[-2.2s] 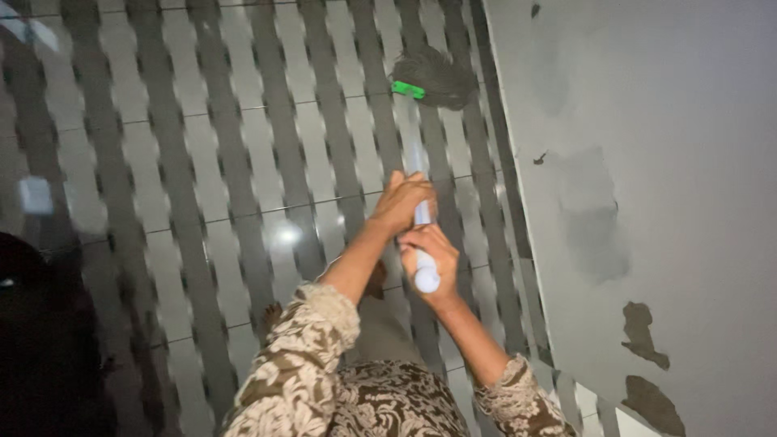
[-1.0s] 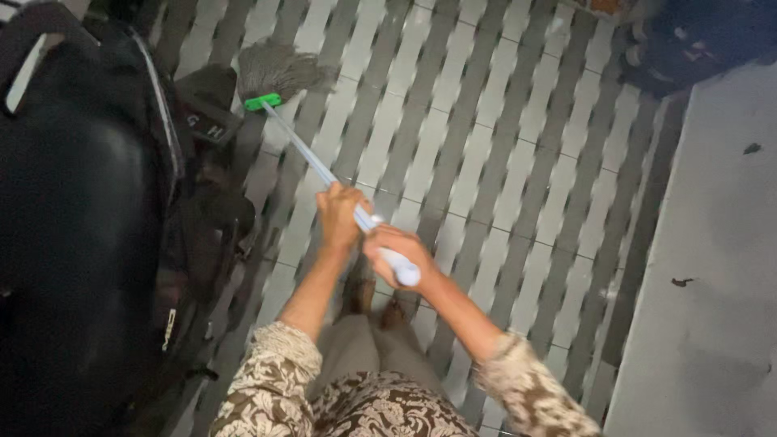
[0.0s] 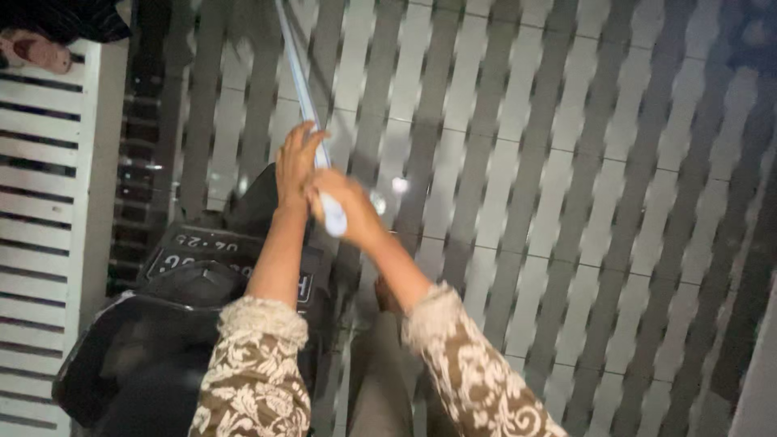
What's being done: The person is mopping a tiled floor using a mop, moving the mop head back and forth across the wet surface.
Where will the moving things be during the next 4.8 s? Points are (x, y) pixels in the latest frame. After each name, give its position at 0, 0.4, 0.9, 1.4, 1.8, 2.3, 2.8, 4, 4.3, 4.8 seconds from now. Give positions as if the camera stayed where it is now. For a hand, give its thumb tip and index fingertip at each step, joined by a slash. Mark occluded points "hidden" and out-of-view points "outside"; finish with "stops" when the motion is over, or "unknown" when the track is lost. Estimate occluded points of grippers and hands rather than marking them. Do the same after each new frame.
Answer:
string mop with green clamp and pale handle: (303, 97) (330, 135) (460, 364) (446, 300) (436, 158) (491, 296) outside (683, 372) outside (764, 295)
left hand: (322, 158)/(327, 131) (352, 208)/(360, 188) (502, 385)/(495, 387) (450, 340)/(451, 335) (424, 233)/(444, 201) (481, 326)/(493, 313) outside (636, 366)/(642, 362) outside (695, 320)/(701, 306)
right hand: (312, 202)/(311, 196) (347, 274)/(359, 264) outside outside (443, 266)/(445, 262) outside outside outside outside outside

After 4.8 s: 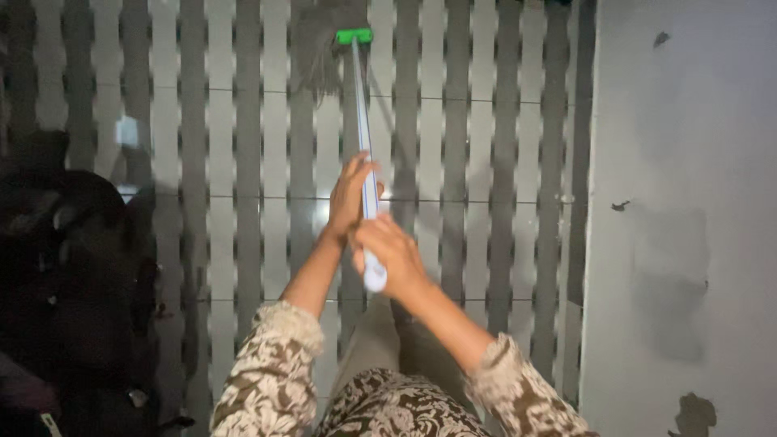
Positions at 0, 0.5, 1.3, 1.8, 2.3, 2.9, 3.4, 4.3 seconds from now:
string mop with green clamp and pale handle: (364, 134) (407, 101) (615, 173) (527, 236) (376, 250) (588, 254) (707, 270) (673, 197)
left hand: (372, 184)/(376, 171) (408, 167)/(419, 153) (589, 212)/(589, 213) (505, 264)/(507, 266) (389, 273)/(392, 270) (572, 277)/(576, 276) (664, 304)/(667, 303) (620, 246)/(639, 241)
right hand: (360, 251)/(365, 248) (415, 210)/(416, 207) (624, 276)/(632, 272) (507, 354)/(512, 353) (423, 371)/(423, 370) (647, 380)/(653, 380) (756, 397)/(762, 402) (670, 308)/(683, 310)

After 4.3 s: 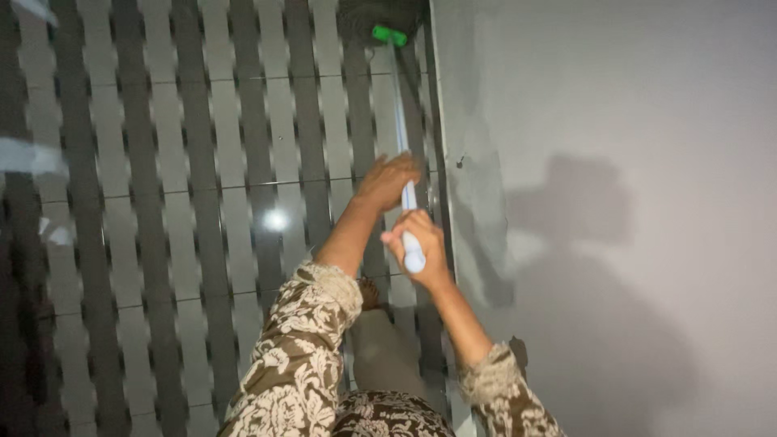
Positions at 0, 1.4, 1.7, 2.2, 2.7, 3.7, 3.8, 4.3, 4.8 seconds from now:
string mop with green clamp and pale handle: (401, 125) (305, 108) (247, 190) (159, 247) (151, 70) (5, 270) outside outside outside
left hand: (397, 190)/(414, 183) (333, 183)/(339, 168) (288, 249)/(290, 240) (228, 296)/(220, 294) (213, 160)/(216, 148) (113, 307)/(102, 303) (93, 324)/(83, 321) (70, 213)/(76, 202) outside
right hand: (383, 235)/(396, 236) (307, 213)/(319, 212) (217, 325)/(242, 319) (103, 415)/(139, 397) (154, 196)/(161, 188) outside outside outside outside

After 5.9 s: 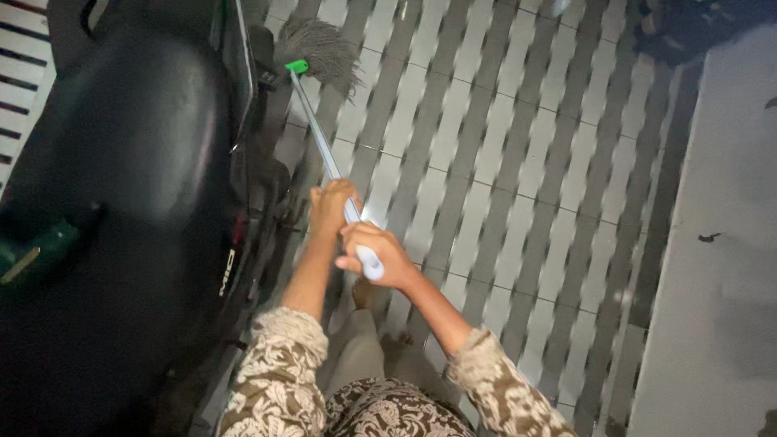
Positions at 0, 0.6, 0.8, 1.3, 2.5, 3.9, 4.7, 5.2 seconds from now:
string mop with green clamp and pale handle: (324, 151) (407, 287) (394, 268) (320, 121) (385, 328) (372, 277) (422, 290) (440, 162)
left hand: (356, 204)/(353, 201) (462, 306)/(452, 307) (446, 302)/(438, 302) (350, 179)/(349, 165) (423, 358)/(410, 359) (390, 311)/(391, 302) (426, 337)/(421, 334) (421, 225)/(440, 197)
right hand: (338, 264)/(355, 256) (487, 379)/(488, 382) (459, 369)/(461, 371) (350, 209)/(349, 204) outside (383, 405)/(390, 403) (423, 418)/(425, 424) (429, 223)/(435, 226)

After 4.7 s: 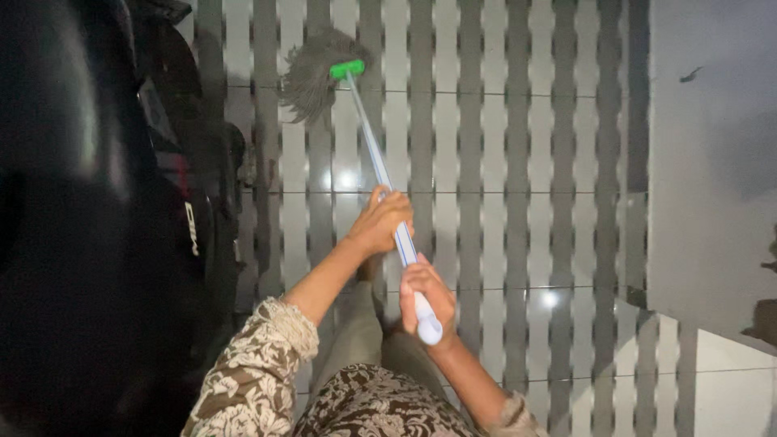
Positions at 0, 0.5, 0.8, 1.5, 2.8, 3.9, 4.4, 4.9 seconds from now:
string mop with green clamp and pale handle: (381, 174) (365, 39) (363, 82) (476, 290) (476, 150) (532, 99) (568, 45) (701, 86)
left hand: (407, 229)/(401, 228) (372, 121)/(382, 85) (376, 161)/(385, 140) (509, 315)/(501, 314) (465, 215)/(477, 189) (517, 166)/(519, 158) (546, 125)/(561, 94) (668, 138)/(677, 128)
right hand: (407, 284)/(410, 289) (369, 105)/(377, 106) (367, 172)/(376, 171) (531, 394)/(535, 403) (490, 261)/(501, 256) (541, 207)/(550, 205) (599, 139)/(607, 135) outside

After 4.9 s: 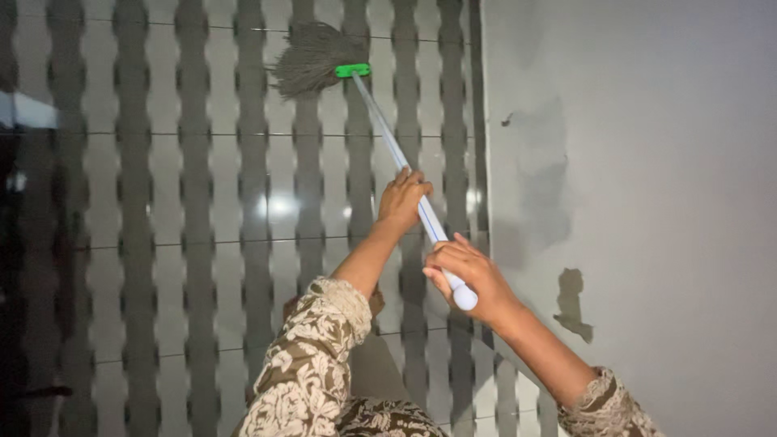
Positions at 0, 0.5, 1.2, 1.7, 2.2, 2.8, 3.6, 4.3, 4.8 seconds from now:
string mop with green clamp and pale handle: (401, 161) (474, 182) (210, 192) (122, 241) (330, 266) (470, 313) (246, 318) (79, 122) (108, 165)
left hand: (420, 202)/(428, 192) (467, 224)/(472, 224) (234, 225)/(242, 225) (181, 266)/(182, 256) (358, 281)/(359, 274) (462, 329)/(463, 324) (296, 323)/(289, 323) (140, 182)/(144, 149) (183, 227)/(179, 206)
right hand: (428, 273)/(431, 266) (454, 279)/(463, 280) (163, 341)/(172, 333) (154, 364)/(159, 357) (358, 407)/(362, 406) outside/(454, 436) outside (107, 218)/(96, 206) (121, 289)/(126, 277)

